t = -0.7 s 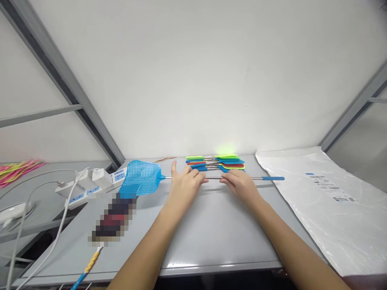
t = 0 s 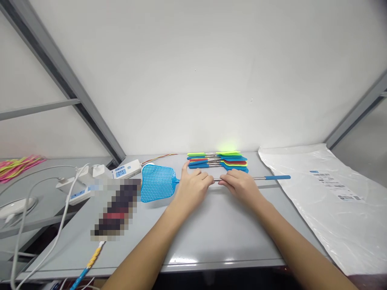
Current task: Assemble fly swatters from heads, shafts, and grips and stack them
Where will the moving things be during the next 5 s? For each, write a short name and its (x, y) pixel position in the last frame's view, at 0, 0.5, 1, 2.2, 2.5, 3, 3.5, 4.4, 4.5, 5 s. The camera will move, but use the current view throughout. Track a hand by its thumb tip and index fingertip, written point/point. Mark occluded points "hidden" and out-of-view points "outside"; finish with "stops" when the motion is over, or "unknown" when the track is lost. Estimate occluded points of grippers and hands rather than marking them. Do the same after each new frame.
blue telescopic fly swatter: (215, 180) (213, 179) (215, 178) (198, 180) (199, 178) (202, 178) (208, 177) (214, 177) (216, 179) (218, 180)
left hand: (208, 180)/(211, 183) (210, 180)/(209, 182) (211, 180)/(211, 181) (212, 181)/(210, 183) (206, 180)/(211, 183) (210, 179)/(210, 181) (205, 176)/(207, 177) (189, 161)/(188, 164) (193, 162)/(191, 167) (196, 164)/(193, 170)
right hand: (220, 181)/(221, 182) (222, 180)/(224, 181) (220, 180)/(219, 179) (223, 181)/(228, 185) (222, 182)/(226, 185) (223, 181)/(229, 185) (229, 179)/(235, 184) (228, 180)/(233, 185) (226, 181)/(233, 186) (225, 182)/(233, 186)

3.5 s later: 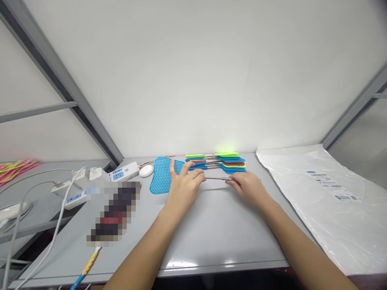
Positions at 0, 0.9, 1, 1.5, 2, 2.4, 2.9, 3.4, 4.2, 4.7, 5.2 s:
blue telescopic fly swatter: (207, 179) (213, 179) (215, 181) (217, 182) (213, 181) (210, 178) (209, 166) (177, 154) (215, 151) (215, 149) (216, 152)
left hand: (204, 178)/(206, 179) (188, 163)/(187, 166) (192, 164)/(190, 169) (194, 166)/(192, 172) (187, 163)/(184, 168) (174, 161)/(182, 167) (199, 173)/(206, 174) (188, 165)/(197, 168) (211, 151)/(212, 153) (209, 151)/(212, 152) (207, 193)/(207, 181)
right hand: (228, 180)/(234, 186) (226, 181)/(232, 187) (225, 183)/(231, 187) (224, 184)/(231, 188) (224, 184)/(224, 186) (226, 182)/(226, 184) (221, 182)/(225, 184) (209, 196)/(205, 184) (220, 185)/(218, 188) (217, 188)/(216, 193) (212, 195)/(211, 182)

